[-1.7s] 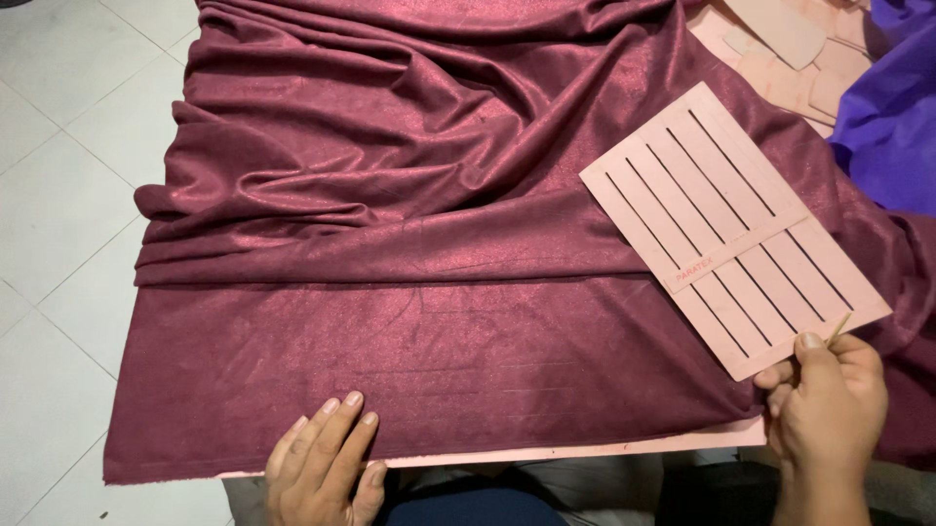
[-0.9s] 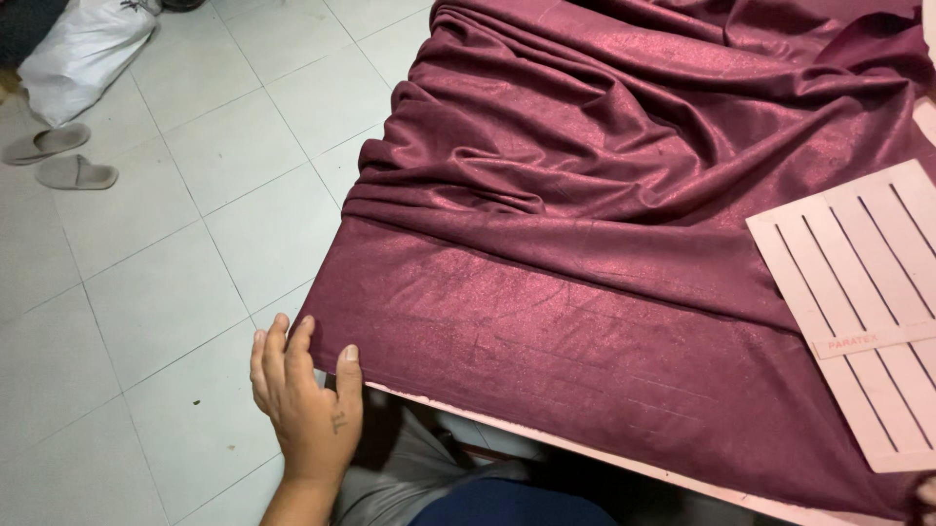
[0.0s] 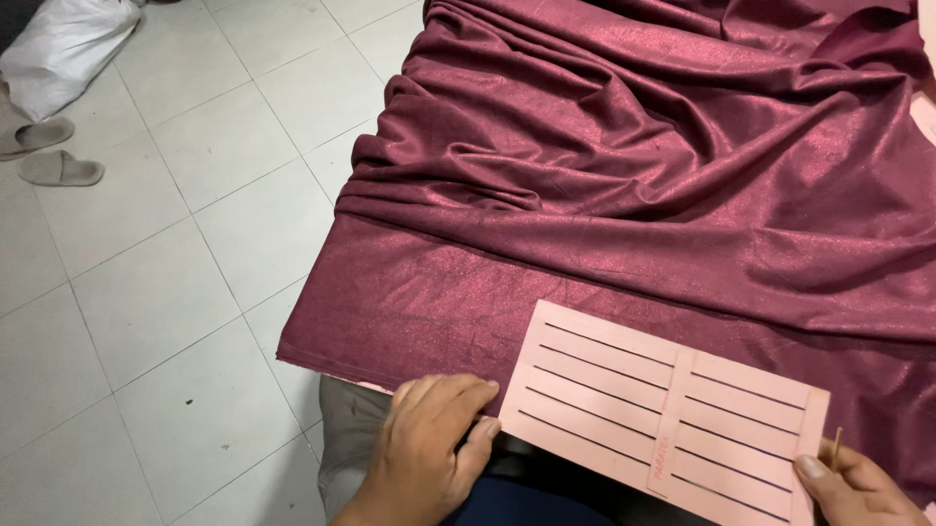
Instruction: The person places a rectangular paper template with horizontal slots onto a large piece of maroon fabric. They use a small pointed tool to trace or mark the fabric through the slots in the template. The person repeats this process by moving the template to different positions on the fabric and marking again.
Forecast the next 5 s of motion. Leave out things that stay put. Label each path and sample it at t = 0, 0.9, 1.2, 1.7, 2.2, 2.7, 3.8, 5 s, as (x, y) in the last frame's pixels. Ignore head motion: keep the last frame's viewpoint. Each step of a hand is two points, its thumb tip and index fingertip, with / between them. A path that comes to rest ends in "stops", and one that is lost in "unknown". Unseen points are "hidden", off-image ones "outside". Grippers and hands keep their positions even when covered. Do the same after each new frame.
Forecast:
pink slotted paper template: (663, 416) (614, 369) (603, 361) (596, 370) (596, 371) (601, 369) stops
thin gold pointed marking tool: (837, 447) (754, 379) (760, 378) (753, 395) (782, 399) (735, 417) (564, 329) (563, 325)
left hand: (495, 424)/(489, 383) (453, 394)/(460, 353) (470, 400)/(471, 373) (468, 400)/(471, 373) (480, 402)/(488, 379) (567, 453)/(596, 412) (572, 454)/(578, 417) (567, 471)/(560, 437)
right hand: (808, 461)/(805, 453) (737, 395)/(743, 384) (735, 385)/(745, 372) (723, 399)/(733, 393) (775, 413)/(769, 393) (707, 421)/(717, 400) (560, 331)/(562, 328) (544, 326)/(546, 322)

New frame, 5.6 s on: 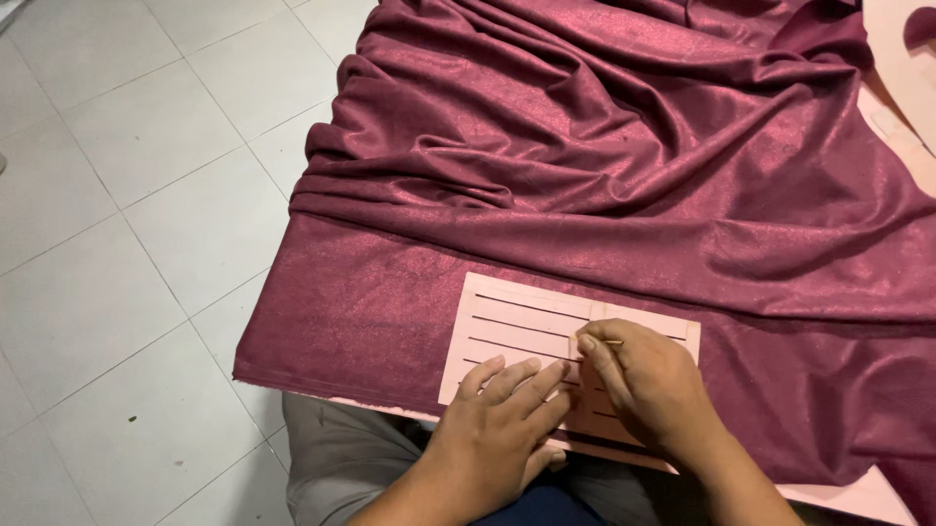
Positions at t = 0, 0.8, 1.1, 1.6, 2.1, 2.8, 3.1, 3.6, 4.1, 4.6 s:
pink slotted paper template: (573, 364) (568, 361) (566, 363) (567, 363) (562, 365) (564, 363) (564, 364) (555, 360) (564, 363) (850, 296)
thin gold pointed marking tool: (600, 342) (716, 360) (656, 360) (712, 369) (737, 390) (733, 388) (731, 398) (739, 414) (738, 383) (935, 450)
left hand: (559, 459)/(571, 394) (557, 458)/(572, 395) (555, 458)/(572, 394) (554, 459)/(569, 396) (550, 461)/(566, 397) (551, 460)/(567, 396) (552, 461)/(568, 396) (545, 457)/(556, 391) (534, 457)/(541, 397) (425, 391)/(411, 344)
right hand: (593, 340)/(594, 334) (696, 352)/(697, 353) (643, 356)/(641, 356) (699, 363)/(691, 358) (739, 387)/(720, 381) (726, 382)/(714, 376) (725, 393)/(712, 389) (702, 413)/(681, 394) (699, 380)/(680, 368) (873, 416)/(869, 415)

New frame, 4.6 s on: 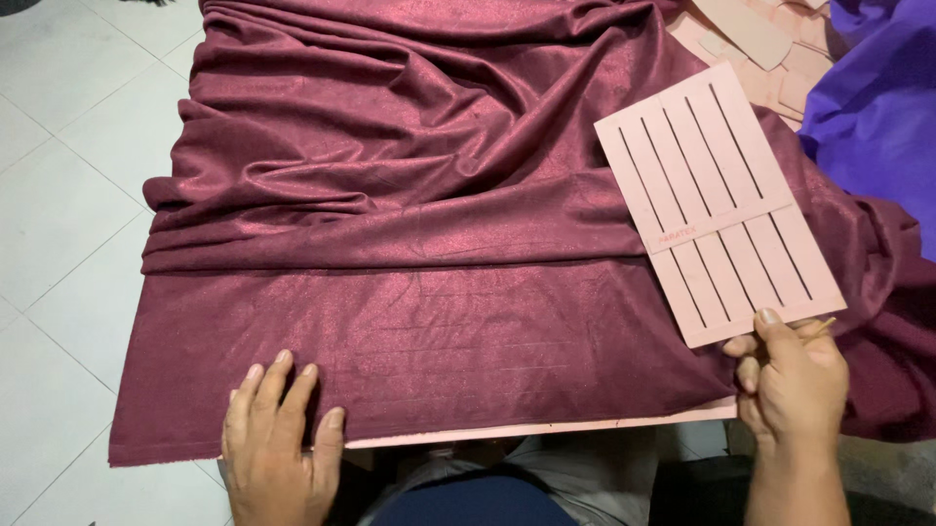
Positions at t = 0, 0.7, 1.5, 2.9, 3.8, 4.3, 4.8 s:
pink slotted paper template: (720, 209) (727, 214) (631, 345) (532, 417) (495, 417) stops
thin gold pointed marking tool: (819, 329) hidden hidden hidden (541, 359) (393, 349) (385, 352)
left hand: (338, 414)/(310, 371) (333, 413)/(309, 367) (337, 436)/(333, 414) (378, 503)/(369, 417) (368, 494)/(365, 413) (362, 500)/(369, 409) (359, 505)/(375, 410)
right hand: (765, 313)/(762, 313) (782, 310)/(764, 322) (736, 322)/(730, 322) (661, 384)/(661, 361) (561, 349)/(547, 341) (408, 355)/(395, 348) (407, 364)/(390, 354)

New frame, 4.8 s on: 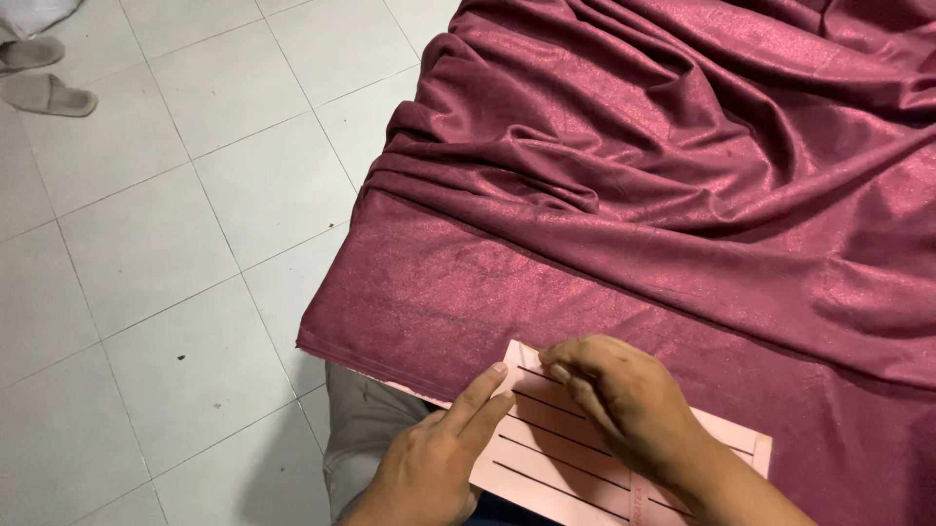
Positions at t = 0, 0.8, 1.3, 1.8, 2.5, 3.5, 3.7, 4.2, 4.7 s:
pink slotted paper template: (624, 466) (656, 465) (648, 446) (650, 417) (650, 408) stops
thin gold pointed marking tool: (553, 357) (847, 464) (830, 445) (808, 419) (601, 349) (572, 336) (568, 336) (593, 336) (566, 331)
left hand: (455, 476)/(504, 399) (485, 473)/(511, 407) (496, 446)/(513, 392) (503, 431)/(524, 391) (499, 431)/(528, 383) (504, 426)/(530, 391) stops
right hand: (569, 378)/(559, 361) (894, 437)/(847, 423) (811, 436)/(798, 414) (795, 420)/(783, 405) (633, 370)/(613, 352) (571, 343)/(567, 333) (577, 346)/(574, 335) (584, 343)/(578, 333) (562, 336)/(557, 330)

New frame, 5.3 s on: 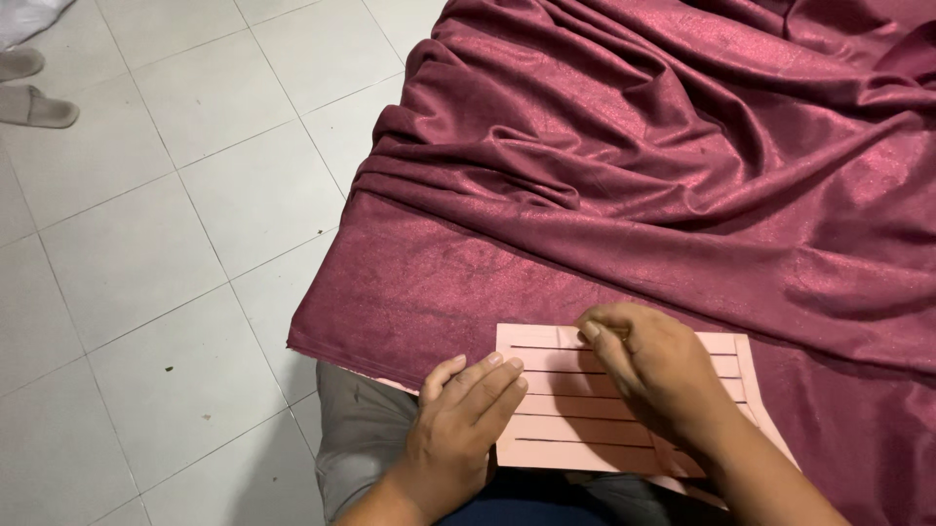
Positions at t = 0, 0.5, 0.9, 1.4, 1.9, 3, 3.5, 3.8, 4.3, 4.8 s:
pink slotted paper template: (633, 399) (622, 491) (620, 432) (625, 430) (637, 433) (633, 430) (633, 431) (631, 431) (629, 432) (638, 444)
thin gold pointed marking tool: (594, 327) (725, 427) (807, 491) (823, 483) (841, 475) (580, 339) (655, 372) (603, 346) (585, 336) hidden
left hand: (492, 418)/(522, 382) (482, 502)/(494, 469) (473, 447)/(515, 407) (500, 428)/(526, 388) (490, 433)/(528, 389) (487, 435)/(528, 388) (489, 438)/(528, 388) (490, 440)/(529, 389) (490, 439)/(529, 388) (488, 450)/(529, 416)
right hand: (593, 330)/(590, 326) (809, 445)/(779, 441) (743, 470)/(755, 439) (748, 488)/(774, 456) (804, 454)/(793, 442) (577, 351)/(567, 343) (651, 378)/(642, 365) (598, 355)/(587, 347) (577, 340)/(570, 331) (785, 417)/(767, 423)

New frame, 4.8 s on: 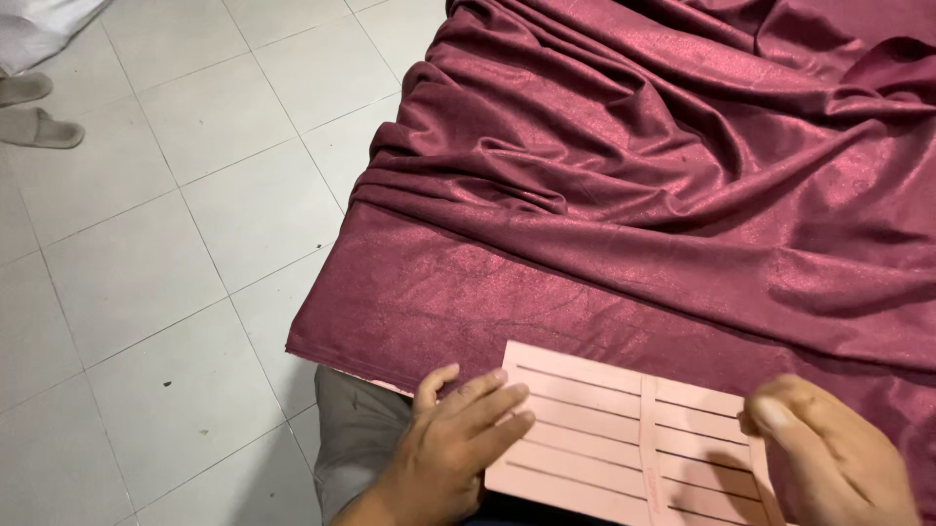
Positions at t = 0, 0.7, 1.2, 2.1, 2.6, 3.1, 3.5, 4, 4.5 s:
pink slotted paper template: (632, 443) (626, 511) (632, 478) (619, 425) (615, 426) (615, 426) (615, 427) (633, 502) (887, 370)
thin gold pointed marking tool: hidden hidden hidden (571, 345) (556, 334) (555, 336) (555, 346) (774, 463) hidden
left hand: (485, 453)/(525, 417) (486, 510)/(517, 498) (500, 485)/(515, 455) (495, 424)/(517, 400) (495, 419)/(514, 399) (492, 420)/(513, 403) (492, 417)/(514, 401) (503, 514)/(511, 480) (389, 327)/(356, 280)
right hand: (775, 415)/(758, 422) (740, 499)/(719, 498) (728, 463)/(691, 435) (558, 349)/(541, 338) (547, 344)/(531, 335) (544, 344)/(532, 337) (543, 351)/(529, 348) (759, 476)/(742, 469) (924, 504)/(903, 501)

